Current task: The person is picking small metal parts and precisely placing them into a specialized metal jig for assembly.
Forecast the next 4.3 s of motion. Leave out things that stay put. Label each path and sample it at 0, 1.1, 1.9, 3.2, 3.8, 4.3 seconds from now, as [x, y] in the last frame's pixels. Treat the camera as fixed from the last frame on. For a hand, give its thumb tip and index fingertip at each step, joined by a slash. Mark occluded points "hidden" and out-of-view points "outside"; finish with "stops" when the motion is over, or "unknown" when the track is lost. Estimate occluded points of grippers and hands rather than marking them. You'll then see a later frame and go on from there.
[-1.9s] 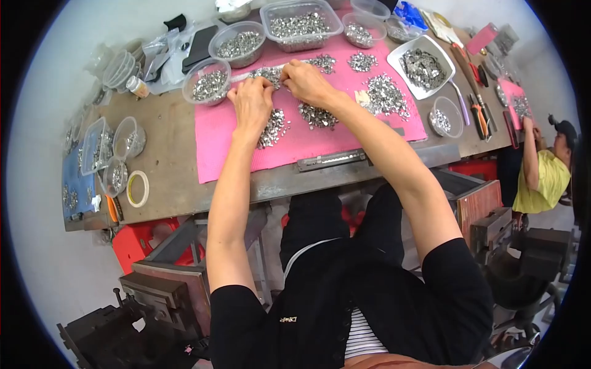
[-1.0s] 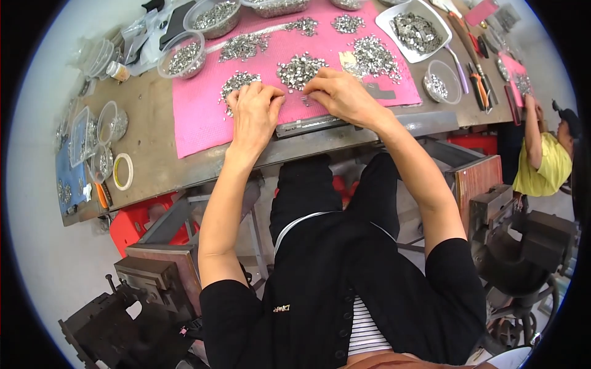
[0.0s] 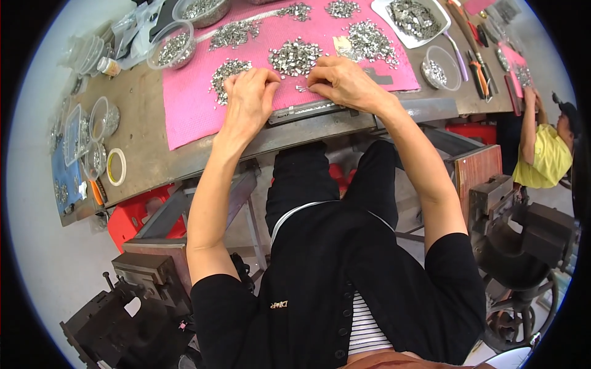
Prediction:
left hand: [276, 85]/[275, 83] [296, 119]/[291, 103] [294, 119]/[286, 109] [285, 109]/[283, 104] [237, 46]/[229, 49] [243, 43]/[237, 43]
right hand: [315, 87]/[312, 81] [308, 107]/[310, 101] [301, 86]/[309, 82] [317, 113]/[316, 108] [296, 85]/[299, 81] [316, 100]/[317, 95]

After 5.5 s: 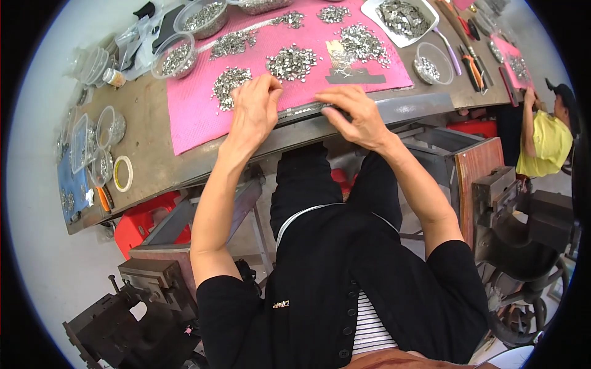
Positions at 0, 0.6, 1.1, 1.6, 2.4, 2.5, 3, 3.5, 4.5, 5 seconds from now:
long hinged metal jig: [309, 111] [321, 107] [305, 114] [308, 113] [305, 113] [306, 112] [311, 111] [317, 106] [316, 107] [310, 112]
left hand: [278, 91]/[276, 87] [305, 103]/[303, 101] [265, 94]/[262, 88] [240, 54]/[233, 54] [240, 52]/[234, 50] [240, 52]/[235, 50] [273, 71]/[271, 67] [304, 109]/[302, 103] [295, 110]/[300, 98] [236, 56]/[225, 59]
right hand: [325, 112]/[320, 99] [341, 88]/[337, 84] [323, 119]/[323, 109] [324, 117]/[324, 111] [318, 107]/[320, 104] [318, 107]/[320, 104] [339, 97]/[336, 93] [336, 95]/[332, 91] [337, 97]/[334, 93] [338, 99]/[335, 94]

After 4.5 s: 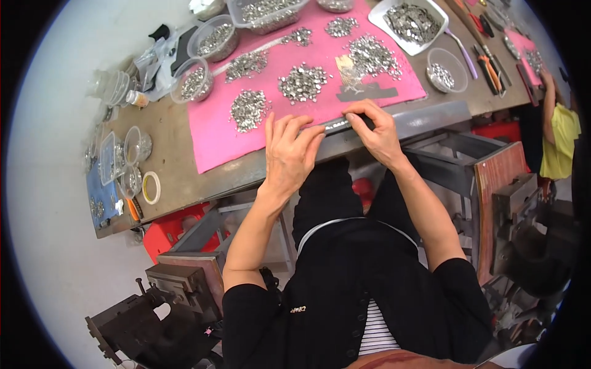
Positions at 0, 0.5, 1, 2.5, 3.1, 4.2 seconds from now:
long hinged metal jig: [332, 125] [327, 131] hidden [330, 131] [315, 127] [517, 209]
left hand: [310, 131]/[314, 120] [253, 77]/[243, 80] [264, 78]/[260, 77] [322, 131]/[317, 130] [284, 142]/[274, 126] [526, 194]/[531, 191]

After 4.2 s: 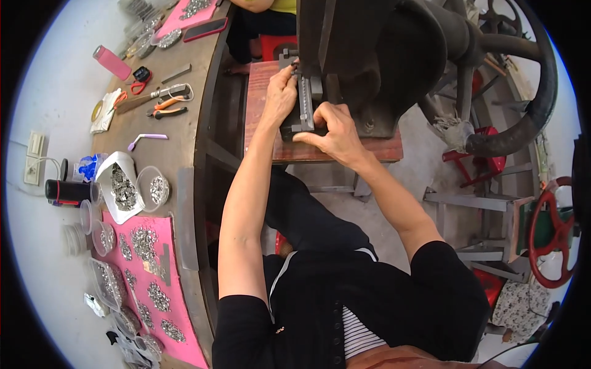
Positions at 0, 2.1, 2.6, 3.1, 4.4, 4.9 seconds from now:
long hinged metal jig: [306, 100] [312, 92] [311, 92] [302, 108] [196, 271] [192, 282]
large dark iron press handwheel: [485, 69] [488, 74] [483, 78] [472, 86] stops
left hand: [296, 75]/[298, 62] [327, 121]/[302, 76] [304, 77]/[304, 52] [296, 123]/[289, 109] [195, 299]/[184, 298] [208, 345]/[200, 337]
right hand: [299, 141]/[321, 124] [514, 97]/[523, 101] unknown

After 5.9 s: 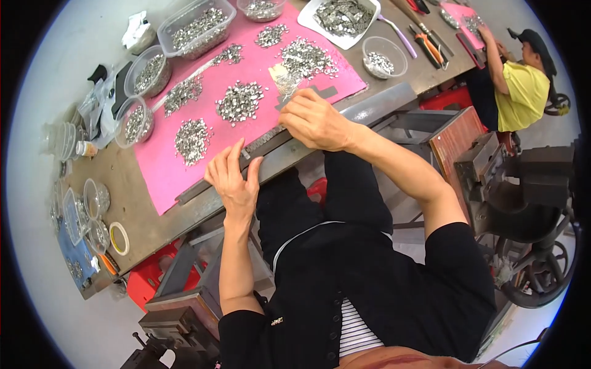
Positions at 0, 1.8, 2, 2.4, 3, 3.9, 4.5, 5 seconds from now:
long hinged metal jig: [268, 141] [274, 138] [274, 138] [274, 138] [274, 138] [279, 136] [278, 133] [266, 141]
left hand: [259, 158]/[240, 139] [310, 90]/[309, 86] [280, 89]/[279, 87] [262, 117]/[256, 114] [257, 122]/[253, 118] [274, 137]/[271, 133] [276, 132]/[268, 126] [248, 145]/[242, 143]
right hand: [290, 122]/[288, 118] [323, 79]/[323, 75] [322, 86]/[322, 82] [286, 129]/[286, 122] [326, 79]/[322, 76] [325, 85]/[323, 82] [309, 96]/[311, 91] [283, 133]/[282, 129]

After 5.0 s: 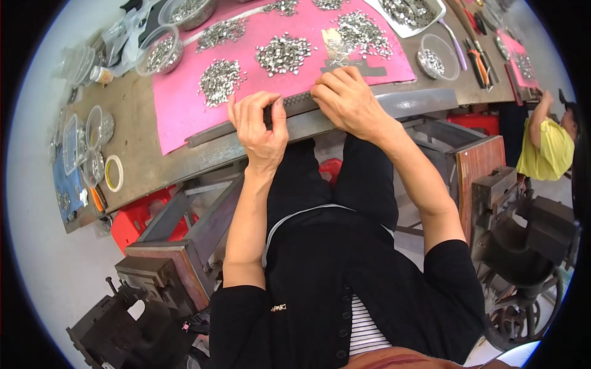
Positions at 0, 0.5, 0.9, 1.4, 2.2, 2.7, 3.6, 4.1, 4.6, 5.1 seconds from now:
long hinged metal jig: [297, 102] [309, 96] [302, 96] [299, 99] [290, 105] [290, 105] [290, 105] [290, 105] [298, 105] [290, 107]
left hand: [279, 101]/[273, 96] [277, 96]/[273, 91] [263, 91]/[231, 76] [250, 94]/[246, 88] [246, 83]/[243, 81] [272, 104]/[269, 99] [245, 91]/[242, 87] [258, 91]/[254, 87] [289, 106]/[287, 100] [241, 81]/[236, 77]
right hand: [319, 99]/[319, 93] [341, 81]/[341, 77] [344, 78]/[344, 74] [344, 78]/[346, 77] [267, 80]/[264, 74] [288, 83]/[289, 79] [257, 71]/[255, 66] [301, 93]/[301, 88] [305, 102]/[302, 96] [255, 74]/[255, 72]

